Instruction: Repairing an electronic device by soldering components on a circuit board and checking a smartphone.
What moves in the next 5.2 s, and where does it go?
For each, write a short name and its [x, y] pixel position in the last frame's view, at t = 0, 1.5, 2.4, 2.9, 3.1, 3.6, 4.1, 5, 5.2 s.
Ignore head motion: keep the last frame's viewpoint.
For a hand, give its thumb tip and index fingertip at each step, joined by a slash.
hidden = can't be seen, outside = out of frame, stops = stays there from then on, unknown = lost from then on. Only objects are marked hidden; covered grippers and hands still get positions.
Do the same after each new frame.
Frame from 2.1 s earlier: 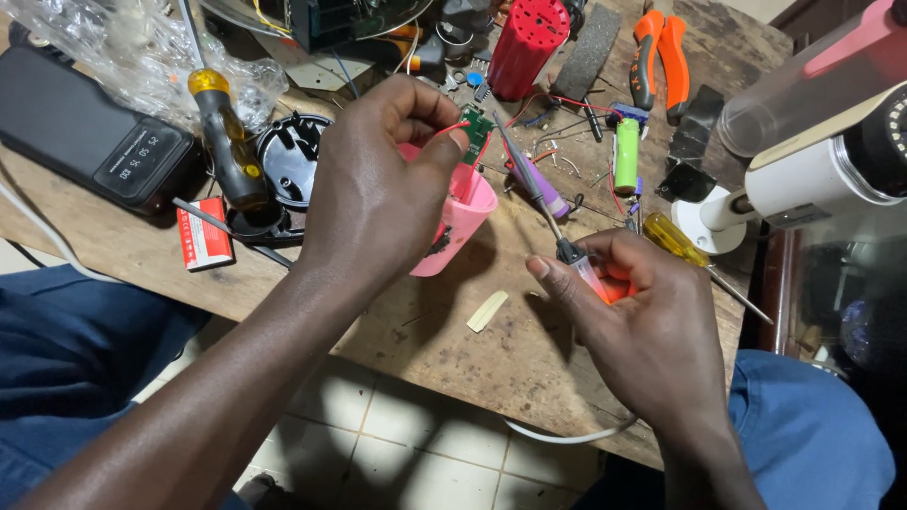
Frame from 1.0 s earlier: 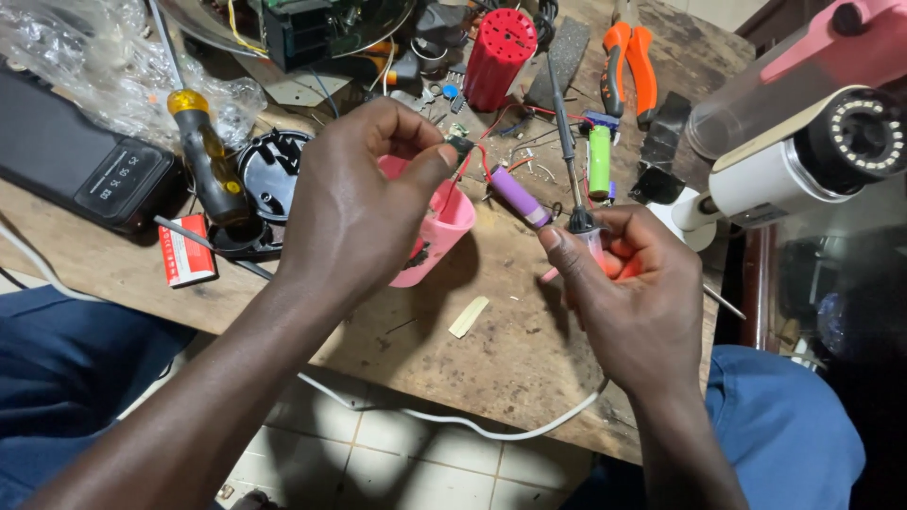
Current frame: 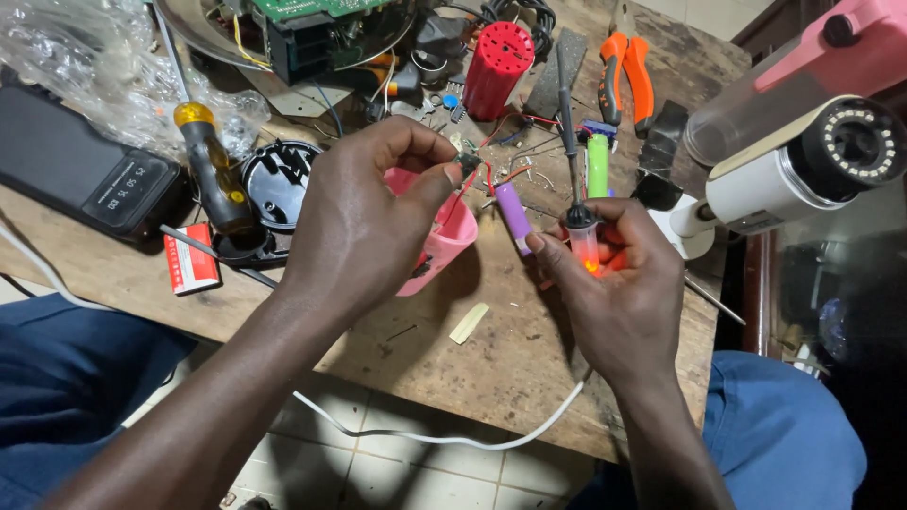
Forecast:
soldering iron with clear handle: [580, 224] [581, 225] [585, 224] [569, 230] [585, 227] [605, 231] [600, 221] [584, 245] [589, 263]
small green circuit board: [466, 160] hidden hidden hidden [468, 171] hidden hidden [463, 198] [454, 170]
pink plastic housing: [439, 238] [470, 241] [471, 244] [457, 240] [442, 239] [447, 237] [456, 247] [461, 262] [439, 254]
purple cylindrical battery: [514, 218] [519, 241] [512, 261] [501, 239] [503, 225] [506, 226] [508, 226] [482, 159] [485, 168]
left hand: [446, 169]/[457, 169] [510, 244]/[498, 241] [509, 245]/[502, 233] [473, 194]/[479, 187] [449, 169]/[457, 172] [460, 173]/[463, 187] [479, 186]/[468, 210] [448, 225]/[460, 195] [442, 201]/[439, 152]
right hand: [533, 239]/[573, 217] [520, 249]/[551, 230] [531, 243]/[555, 230] [508, 251]/[531, 240] [535, 244]/[557, 233] [562, 239]/[567, 235] [579, 229]/[571, 236] [568, 256]/[543, 279] [582, 280]/[566, 278]

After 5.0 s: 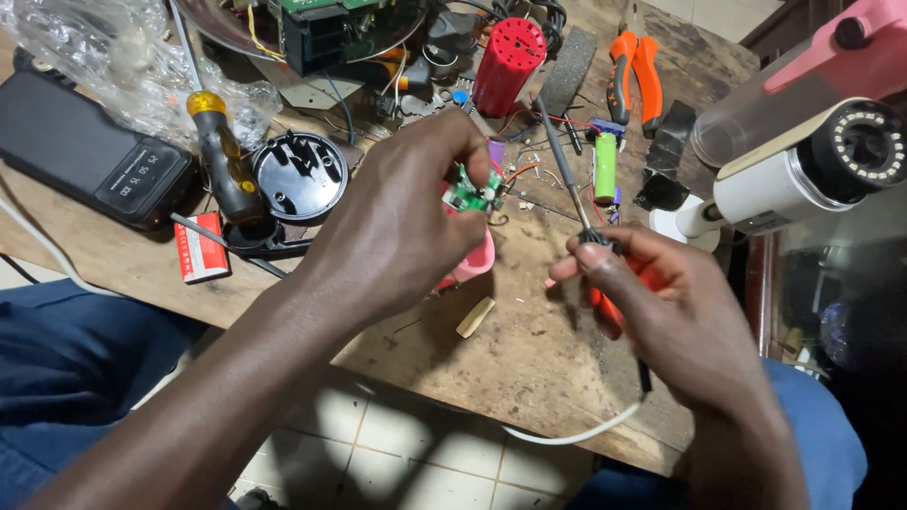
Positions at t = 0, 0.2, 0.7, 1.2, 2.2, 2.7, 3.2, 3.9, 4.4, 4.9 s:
soldering iron with clear handle: [592, 241] [597, 259] [586, 267] [584, 266] [575, 250] [557, 252] [539, 226] [424, 166] [417, 166] [409, 164]
small green circuit board: [475, 191] [465, 164] [453, 155] [453, 157] hidden hidden hidden [338, 149] stops
pink plastic housing: [471, 255] [448, 247] [438, 246] [440, 247] [428, 245] [426, 243] [389, 178] stops
purple cylindrical battery: [495, 153] [496, 162] [479, 150] [476, 148] hidden hidden hidden hidden hidden hidden
smartphone in blue case: hidden hidden hidden hidden hidden [539, 140] [539, 140] [539, 140] [527, 116] [547, 146]
left hand: [459, 218]/[472, 188] [453, 194]/[451, 145] [441, 187]/[456, 151] [446, 188]/[452, 160] [381, 180]/[397, 197] [380, 161]/[401, 169] [440, 181]/[403, 184] [444, 187]/[377, 299] [445, 187]/[361, 286] [432, 181]/[353, 272]
right hand: [577, 252]/[550, 275] [589, 276]/[573, 274] [577, 284]/[570, 288] [562, 288]/[570, 269] [545, 280]/[566, 262] [531, 290]/[545, 246] [515, 260]/[561, 231] [637, 140]/[551, 88] [607, 88]/[511, 54] [636, 116]/[625, 56]

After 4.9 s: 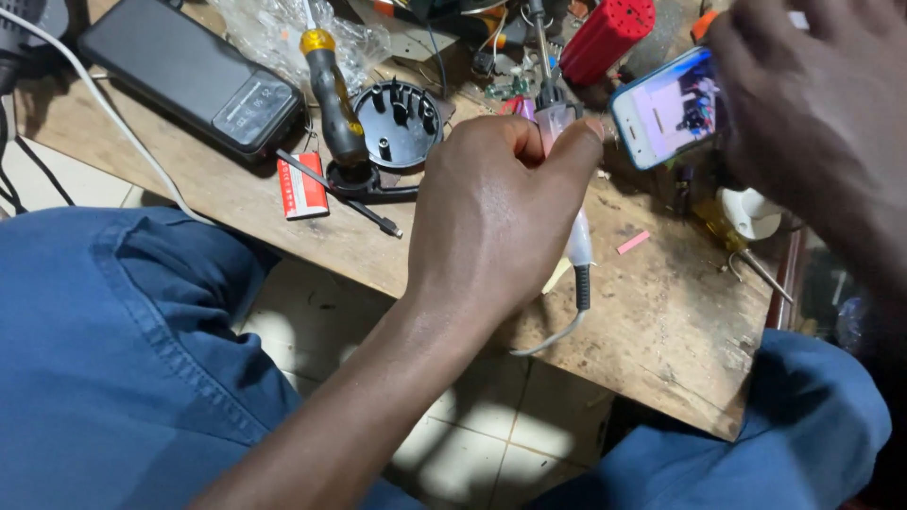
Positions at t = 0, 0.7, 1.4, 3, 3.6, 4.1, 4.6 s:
soldering iron with clear handle: [554, 113] [562, 105] [567, 115] [623, 255] [625, 266] stops
smartphone in blue case: [672, 109] [722, 389] [743, 318] [759, 337] [771, 343] [785, 357] [818, 374]
black power bank: [191, 78] [191, 78] [191, 78] [191, 78] [229, 106] [273, 112] [374, 124]
left hand: [591, 129]/[520, 204] [589, 114]/[527, 195] [588, 120]/[522, 197] [602, 252]/[569, 255] [216, 129]/[262, 60] unknown
right hand: [733, 92]/[736, 32] [752, 452]/[684, 378] [648, 390]/[725, 291] [705, 385]/[740, 305] [726, 381]/[732, 300] [737, 388]/[734, 302] [761, 396]/[755, 304]

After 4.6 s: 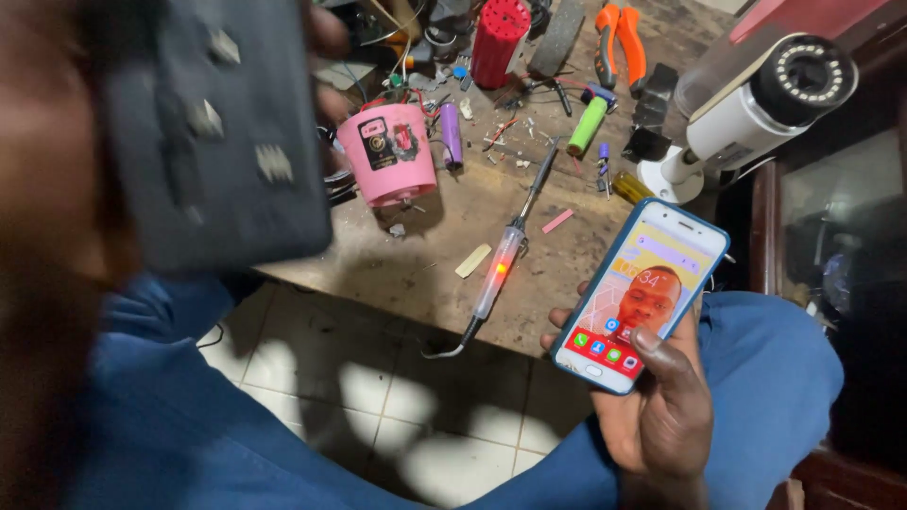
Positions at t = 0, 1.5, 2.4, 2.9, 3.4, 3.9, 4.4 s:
smartphone in blue case: [642, 296] [620, 297] [619, 299] [651, 304] [587, 347] [590, 343] [598, 343]
black power bank: [220, 135] [494, 287] [478, 296] [469, 281] [435, 294] [438, 294] [446, 289]
left hand: outside/[347, 20] [512, 337]/[424, 203] [498, 349]/[424, 230] [476, 317]/[451, 266] [481, 323]/[459, 297] [488, 332]/[468, 307] [486, 328]/[446, 291]
right hand: [639, 335]/[648, 257] [564, 377]/[607, 282] [555, 381]/[599, 283] [566, 359]/[645, 284] [535, 418]/[558, 319] [542, 422]/[569, 325] [549, 420]/[567, 331]

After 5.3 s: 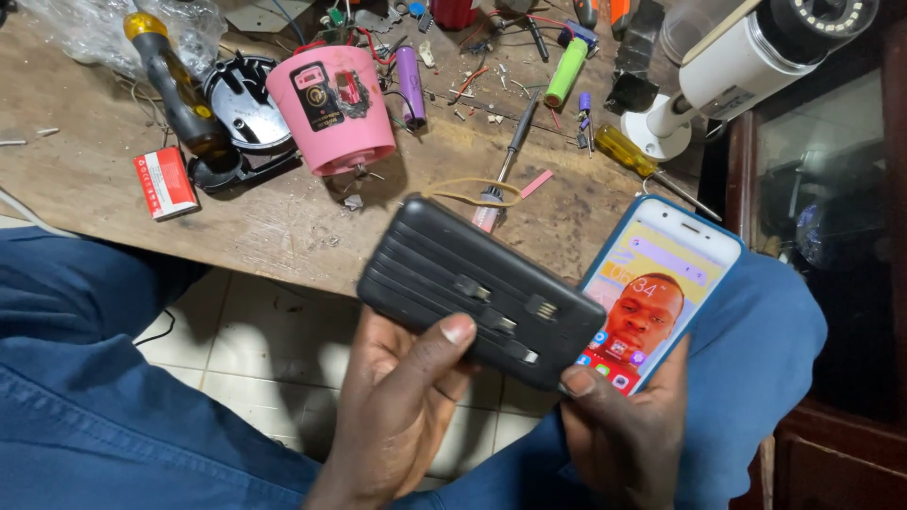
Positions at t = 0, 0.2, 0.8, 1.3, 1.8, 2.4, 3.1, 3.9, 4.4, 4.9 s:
smartphone in blue case: [652, 300] [684, 300] [797, 386] [810, 392] [821, 397] [768, 269] [802, 237] [703, 242] [706, 248] [733, 267]
black power bank: [482, 293] [524, 321] [592, 391] [601, 406] [619, 411] [641, 338] [611, 320] [562, 310] [572, 365] [616, 280]
left hand: [461, 323]/[443, 258] [486, 343]/[476, 274] [558, 398]/[491, 303] [567, 420]/[492, 307] [557, 425]/[506, 316] [582, 340]/[579, 306] [575, 361]/[586, 316] [589, 360]/[580, 362] [582, 357]/[551, 317] [604, 368]/[574, 316]
right hand: [568, 374]/[633, 285] [616, 381]/[661, 288] [654, 448]/[756, 339] unknown

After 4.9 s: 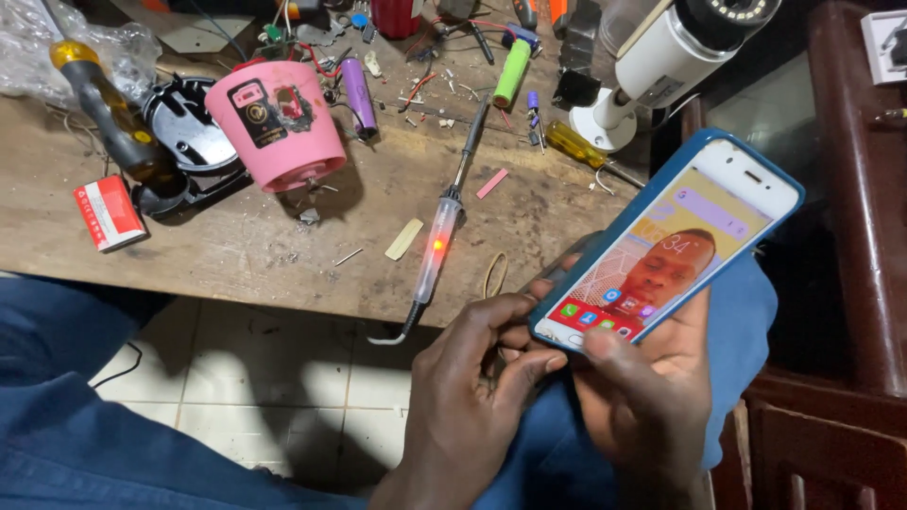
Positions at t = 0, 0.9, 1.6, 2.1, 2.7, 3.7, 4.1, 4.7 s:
smartphone in blue case: [666, 246] [647, 264] [652, 271] [653, 269] [655, 272] [657, 276] stops
black power bank: [564, 269] [547, 290] stops
right hand: [595, 341]/[640, 235] [638, 327]/[628, 246] [645, 318]/[646, 238] [656, 297]/[626, 251] [640, 307]/[645, 240] [637, 312]/[653, 242] [632, 319]/[651, 251] [638, 317]/[658, 251]

